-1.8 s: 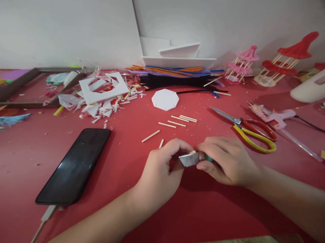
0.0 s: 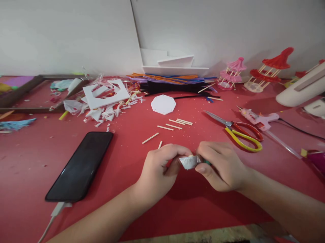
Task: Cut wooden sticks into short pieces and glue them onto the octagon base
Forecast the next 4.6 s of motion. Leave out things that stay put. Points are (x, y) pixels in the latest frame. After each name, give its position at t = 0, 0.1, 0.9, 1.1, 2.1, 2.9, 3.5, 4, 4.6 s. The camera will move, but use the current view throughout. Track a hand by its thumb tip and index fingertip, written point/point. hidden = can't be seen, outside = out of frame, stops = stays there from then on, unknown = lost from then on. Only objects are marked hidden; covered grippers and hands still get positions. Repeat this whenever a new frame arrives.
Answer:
utility knife with teal handle: (199, 160) (198, 162) (198, 165) (199, 165) (197, 164) (198, 164) (201, 166) (213, 146) (199, 167)
short wooden stick: (190, 156) (191, 158) (193, 159) (193, 160) (192, 158) (193, 158) (193, 162) (190, 163) (192, 160)
left hand: (176, 159)/(190, 162) (176, 162)/(191, 162) (180, 162)/(193, 165) (183, 160)/(192, 166) (176, 163)/(191, 164) (176, 163)/(192, 164) (176, 165)/(191, 169) (181, 162)/(192, 169) (181, 164)/(194, 163)
right hand: (196, 168)/(204, 169) (196, 169)/(205, 169) (196, 174)/(206, 172) (196, 174)/(207, 173) (195, 172)/(206, 172) (197, 172)/(208, 172) (197, 176)/(209, 173) (209, 147)/(216, 155) (198, 176)/(207, 174)

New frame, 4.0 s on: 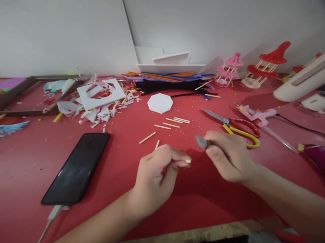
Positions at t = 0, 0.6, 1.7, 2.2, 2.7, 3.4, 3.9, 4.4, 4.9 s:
utility knife with teal handle: (209, 144) (196, 165) (197, 167) (196, 163) (196, 161) (196, 165) (202, 155) (197, 165) (197, 166)
short wooden stick: (187, 161) (189, 158) (190, 163) (188, 159) (186, 154) (190, 161) stops
left hand: (178, 161)/(189, 168) (178, 163)/(190, 162) (181, 163)/(189, 166) (175, 162)/(186, 165) (176, 160)/(185, 157) (179, 164)/(188, 164) (182, 158)/(187, 164) (184, 161)/(190, 167) (182, 163)/(193, 168)
right hand: (206, 145)/(213, 153) (194, 175)/(204, 172) (195, 177)/(206, 173) (193, 167)/(205, 166) (192, 172)/(204, 169) (193, 177)/(206, 173) (200, 162)/(207, 162) (195, 176)/(207, 173) (195, 175)/(207, 173)

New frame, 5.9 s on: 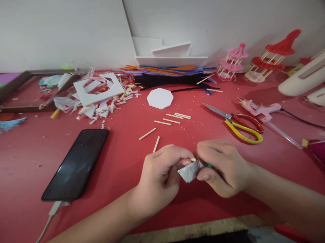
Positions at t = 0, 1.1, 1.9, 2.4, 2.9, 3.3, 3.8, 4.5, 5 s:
utility knife with teal handle: (199, 165) (195, 161) (196, 165) (216, 142) (209, 166) (213, 164) (214, 163) (218, 169) (216, 176)
short wooden stick: (192, 159) (189, 156) (189, 160) (191, 162) (185, 158) (192, 154) (193, 154) (198, 159) (197, 163)
short wooden stick: (156, 144) (156, 144) (156, 144) (156, 144) (156, 144) (161, 144) (165, 143) (193, 163) (192, 169)
left hand: (180, 162)/(193, 166) (174, 161)/(188, 165) (180, 162)/(190, 170) (185, 162)/(197, 172) (192, 151)/(194, 157) (176, 136)/(179, 138) (158, 146)/(163, 146) (200, 159)/(199, 156) (199, 166)/(195, 166)
right hand: (197, 173)/(211, 171) (190, 172)/(207, 168) (193, 175)/(207, 171) (216, 141)/(218, 149) (189, 177)/(185, 142) (191, 174)/(191, 138) (193, 175)/(191, 137) (198, 179)/(194, 140) (196, 184)/(193, 141)

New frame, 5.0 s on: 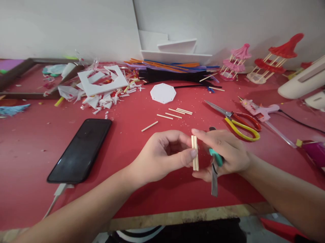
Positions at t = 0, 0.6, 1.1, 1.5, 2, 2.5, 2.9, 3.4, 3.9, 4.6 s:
utility knife with teal handle: (214, 162) (220, 166) (214, 158) (216, 151) (217, 150) (216, 151) (215, 150) (217, 151) (215, 151) (220, 156)
short wooden stick: (197, 153) (199, 159) (192, 150) (150, 118) (152, 127) (155, 138) (152, 139) (148, 141) stops
short wooden stick: (193, 153) (197, 158) (190, 149) hidden hidden hidden hidden hidden (190, 142) (195, 149)
short wooden stick: (150, 126) (150, 126) (150, 126) (150, 126) (154, 124) (155, 140) stops
short wooden stick: (165, 117) (165, 117) (165, 117) (165, 117) (165, 117) (165, 117) (165, 117) (168, 117) (193, 142) (197, 150)
left hand: (199, 154)/(195, 155) (201, 156)/(199, 158) (195, 150)/(190, 150) (148, 119)/(146, 126) (152, 124)/(150, 128) (148, 137)/(146, 147) (160, 120)/(158, 124) (161, 116)/(165, 121) (196, 139)/(196, 141) (202, 150)/(197, 146)
right hand: (194, 171)/(195, 130) (196, 172)/(196, 137) (193, 168)/(192, 128) (195, 158)/(195, 124) (197, 153)/(195, 125) (196, 152)/(194, 127) (196, 154)/(193, 128) (198, 158)/(195, 129) (193, 170)/(199, 119) (193, 168)/(195, 131)

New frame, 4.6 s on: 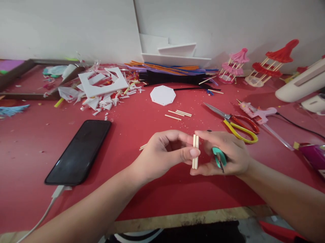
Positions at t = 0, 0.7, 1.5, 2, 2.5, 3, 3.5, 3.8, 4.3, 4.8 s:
short wooden stick: (194, 151) (195, 153) (196, 154) (196, 156) (196, 155) (192, 153) (193, 153) (194, 154) (195, 156) (184, 138)
short wooden stick: (197, 152) (198, 154) (199, 155) (199, 157) (199, 156) (195, 154) (195, 153) (196, 154) (197, 155) (187, 137)
left hand: (201, 152)/(196, 148) (204, 154)/(198, 151) (205, 155)/(198, 151) (205, 159)/(198, 154) (194, 142)/(196, 148) (201, 156)/(196, 156) (201, 153)/(194, 154) (203, 157)/(197, 155) (204, 159)/(199, 157) (192, 137)/(187, 142)
right hand: (192, 170)/(194, 133) (194, 173)/(195, 134) (192, 172)/(196, 136) (194, 174)/(195, 139) (195, 171)/(197, 139) (192, 167)/(193, 138) (194, 168)/(193, 133) (195, 170)/(194, 138) (196, 172)/(195, 140) (197, 157)/(203, 159)

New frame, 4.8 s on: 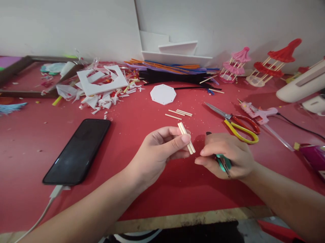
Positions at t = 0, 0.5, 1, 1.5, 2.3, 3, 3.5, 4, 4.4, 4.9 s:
utility knife with teal handle: (223, 162) (223, 163) (223, 163) (222, 163) (222, 163) (225, 163) (225, 163) (221, 163) (221, 163) (218, 156)
short wooden stick: (185, 138) (188, 142) (189, 143) (189, 144) (190, 144) (186, 141) (187, 142) (189, 143) (189, 144) (183, 137)
short wooden stick: (188, 138) (191, 141) (192, 142) (192, 143) (193, 144) (189, 139) (190, 141) (192, 142) (192, 143) (195, 147)
left hand: (193, 137)/(188, 142) (195, 141)/(192, 144) (198, 145)/(195, 147) (199, 146)/(196, 148) (199, 147)/(193, 149) (194, 140)/(190, 147) (197, 144)/(190, 151) (199, 148)/(193, 148) (199, 148)/(193, 149) (190, 138)/(187, 137)
right hand: (198, 158)/(203, 160) (200, 154)/(201, 158) (200, 155)/(202, 160) (199, 155)/(200, 159) (197, 157)/(199, 159) (198, 153)/(207, 158) (197, 155)/(208, 159) (198, 154)/(207, 161) (198, 154)/(206, 160) (192, 159)/(195, 137)

